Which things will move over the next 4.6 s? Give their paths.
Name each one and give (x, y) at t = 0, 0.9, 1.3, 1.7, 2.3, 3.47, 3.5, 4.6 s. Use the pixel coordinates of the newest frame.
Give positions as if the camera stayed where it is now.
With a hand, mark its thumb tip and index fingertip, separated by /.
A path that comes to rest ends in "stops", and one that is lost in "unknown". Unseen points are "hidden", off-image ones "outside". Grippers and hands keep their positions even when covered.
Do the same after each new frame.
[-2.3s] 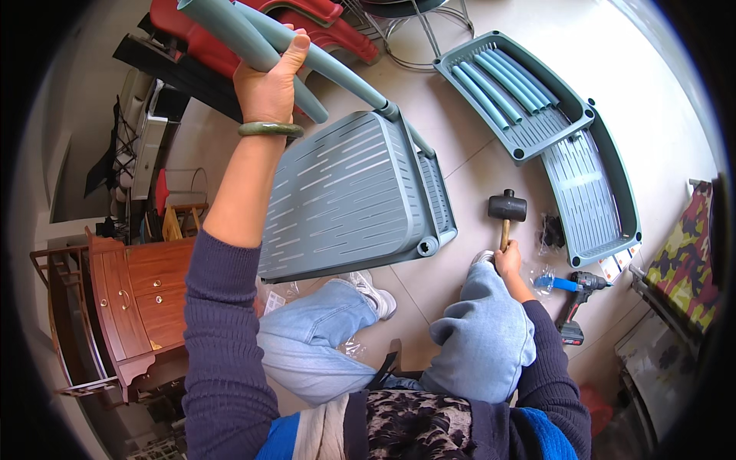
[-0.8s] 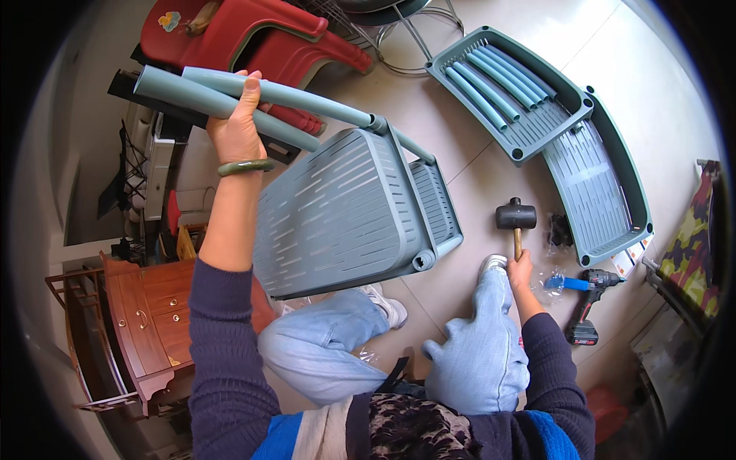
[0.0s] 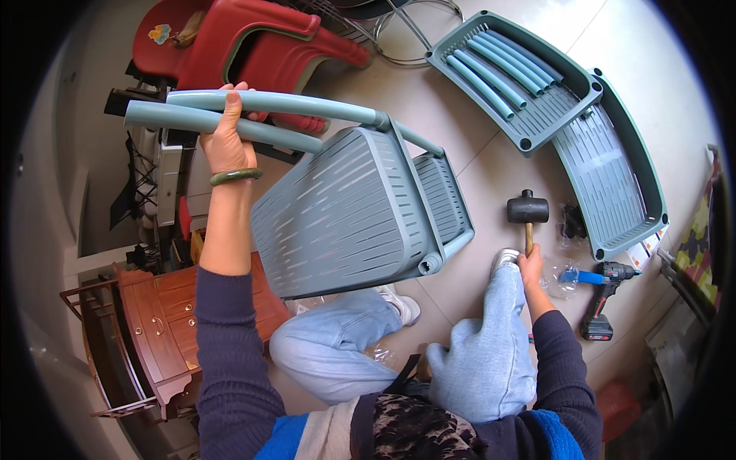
grey-blue plastic shelf rack: (345, 213) (355, 199) (347, 197) stops
black rubber mallet: (528, 214) (530, 219) (606, 129) hidden hidden (67, 89) (53, 100) (545, 361)
grey-blue plastic tube: (282, 103) (214, 106) (138, 234) (149, 229) (168, 176) (175, 184) (177, 185) (216, 431)
grey-blue plastic tube: (224, 123) (246, 64) (278, 72) (305, 63) (322, 49) (328, 57) (329, 59) (275, 213)
left hand: (234, 88)/(230, 85) (312, 64)/(305, 37) (280, 31)/(289, 14) (286, 25)/(311, 5) (299, 14)/outside (313, 19)/(334, 4) (312, 19)/(333, 5) (271, 194)/(290, 197)
right hand: (523, 254)/(530, 248) (531, 256)/(537, 260) (613, 261)/(614, 225) unknown

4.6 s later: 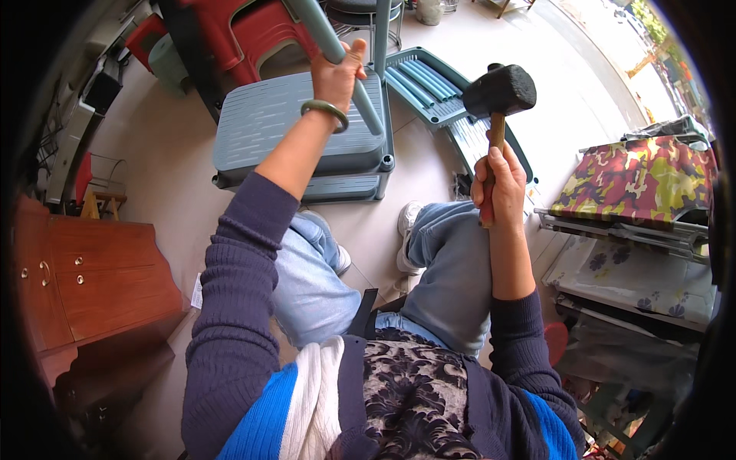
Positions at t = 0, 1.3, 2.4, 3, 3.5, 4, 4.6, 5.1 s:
grey-blue plastic shelf rack: (299, 136) (299, 136) (299, 136) (299, 136) (299, 136) (299, 136) (315, 126) (337, 130)
black rubber mallet: (499, 98) (414, 58) (456, 53) (426, 40) (442, 8) (484, 61) (457, 20) (482, 102)
grey-blue plastic tube: (339, 60) (394, 98) (400, 113) (402, 113) (406, 117) (431, 37) stops
left hand: (364, 41)/(354, 56) (423, 109)/(405, 111) (423, 120)/(408, 120) (423, 119)/(406, 125) (425, 122)/(407, 123) (314, 135)/(287, 126) (245, 185)/(238, 194) (352, 208)/(335, 215)
right hand: (497, 147)/(484, 138) (492, 82)/(480, 109) (510, 78)/(480, 104) (503, 81)/(467, 88) (526, 91)/(479, 92) (505, 146)/(487, 124) (444, 75)/(449, 60) (485, 147)/(486, 138)

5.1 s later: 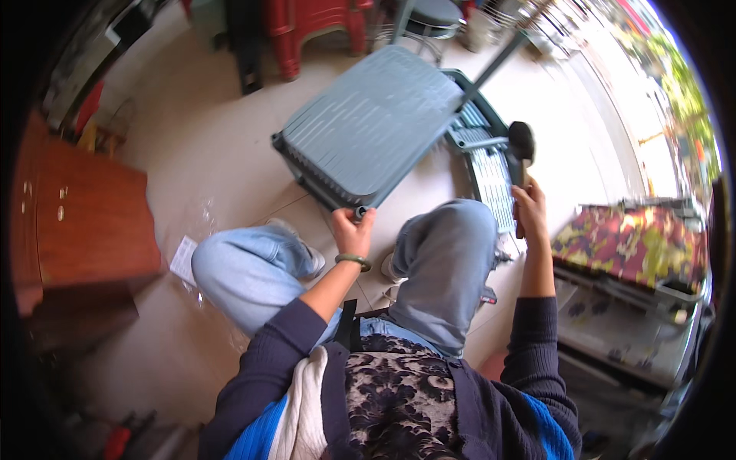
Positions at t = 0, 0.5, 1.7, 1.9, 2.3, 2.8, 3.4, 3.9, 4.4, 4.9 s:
grey-blue plastic shelf rack: (370, 129) (347, 138) (382, 139) stops
black rubber mallet: (522, 146) (404, 211) (429, 198) (435, 195) (411, 219) (509, 205) (534, 99) outside (236, 35) (235, 1)
grey-blue plastic tube: hidden hidden (403, 118) (407, 88) (279, 101) (243, 128) (274, 108) (270, 101) (278, 104) (252, 121)
grey-blue plastic tube: hidden hidden (381, 143) (385, 109) (242, 108) (221, 138) (270, 114) (258, 117) (265, 119) (224, 119)
left hand: (373, 210)/(351, 212) (323, 228)/(309, 226) (470, 149)/(426, 94) (401, 93)/(372, 63) (248, 79)/(237, 74) (247, 122)/(235, 119) (293, 116)/(281, 111) (286, 114)/(280, 111) (293, 119)/(285, 113) (246, 98)/(240, 80)
right hand: (513, 188)/(515, 179) (414, 223)/(418, 224) (442, 192)/(448, 148) (444, 192)/(435, 191) (430, 234)/(433, 230) (501, 235)/(500, 238) (530, 174)/(524, 159) (288, 16)/outside (301, 62)/(294, 25) (297, 31)/(298, 0)

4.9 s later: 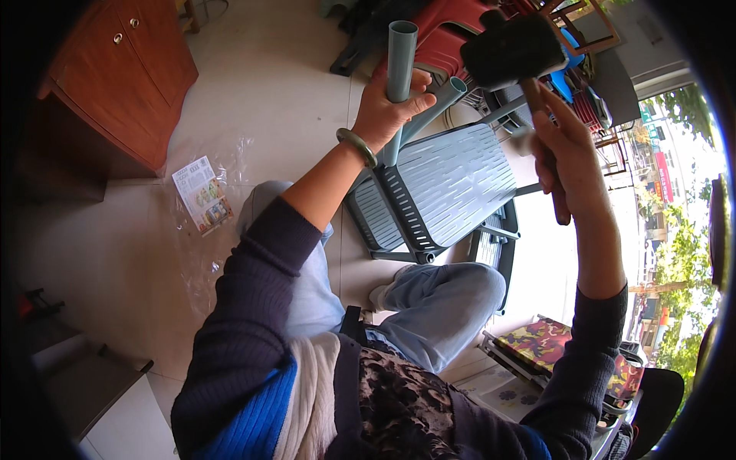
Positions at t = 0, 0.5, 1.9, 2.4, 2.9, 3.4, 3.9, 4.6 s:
black rubber mallet: (516, 55) (497, 54) hidden (560, 214) (560, 269) (559, 275) (560, 280) (567, 287)
grey-blue plastic tube: (425, 117) (427, 114) (415, 120) (439, 146) stops
grey-blue plastic tube: (397, 94) (403, 125) (386, 127) (386, 148) (470, 238) (481, 242) (479, 240) (489, 240)
left hand: (436, 99)/(429, 80) (438, 126)/(430, 114) (419, 132)/(410, 121) (408, 148)/(398, 145) (487, 255)/(478, 238) (494, 258)/(485, 244) (490, 256)/(482, 245) (502, 259)/(487, 258)
right hand: (535, 113)/(531, 86) (525, 112)/(523, 80) (519, 115)/(516, 85) (550, 268)/(558, 240) (545, 311)/(552, 289) (545, 315)/(552, 295) (546, 320)/(552, 301) (547, 325)/(555, 305)

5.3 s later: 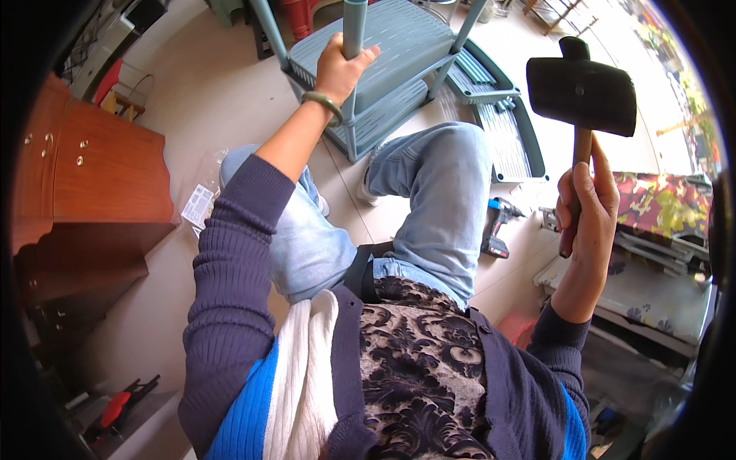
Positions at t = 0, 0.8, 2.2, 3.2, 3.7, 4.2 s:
grey-blue plastic shelf rack: (379, 69) (367, 47) stops
black rubber mallet: (581, 99) outside outside outside outside outside
grey-blue plastic tube: (352, 46) (312, 12) (311, 18) (311, 25) (308, 34) (312, 33)
left hand: (377, 50)/(362, 51) (336, 2)/(331, 13) (340, 15)/(332, 26) (338, 22)/(332, 33) (333, 28)/(327, 39) (337, 30)/(331, 40)
right hand: (581, 163)/(582, 133) outside outside outside outside outside

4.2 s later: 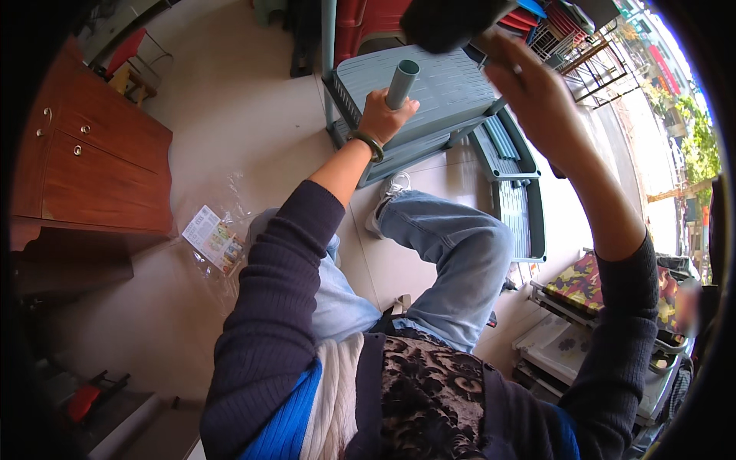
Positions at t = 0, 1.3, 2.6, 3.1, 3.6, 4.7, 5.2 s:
grey-blue plastic shelf rack: (420, 103) (420, 103) (420, 103) (420, 103) (420, 103) (352, 128) (362, 142)
black rubber mallet: (451, 21) outside hidden outside hidden (556, 164) (592, 108)
grey-blue plastic tube: (497, 106) (497, 106) (497, 106) (497, 106) (497, 106) (497, 106) (462, 123)
grey-blue plastic tube: (329, 34) (329, 34) (329, 12) (332, 12) (333, 13) (252, 51) (252, 51)
grey-blue plastic tube: (392, 101) (396, 114) (396, 114) (396, 114) (396, 114) (228, 153) (234, 174)
left hand: (417, 103)/(407, 112) (353, 76)/(336, 45) outside/(342, 6) (348, 0)/(343, 7) (350, 1)/(342, 10) (236, 149)/(225, 136) (505, 140)/(487, 106)
right hand: (479, 79)/(479, 49) outside outside outside outside (544, 178)/(536, 176) (584, 170)/(595, 134)

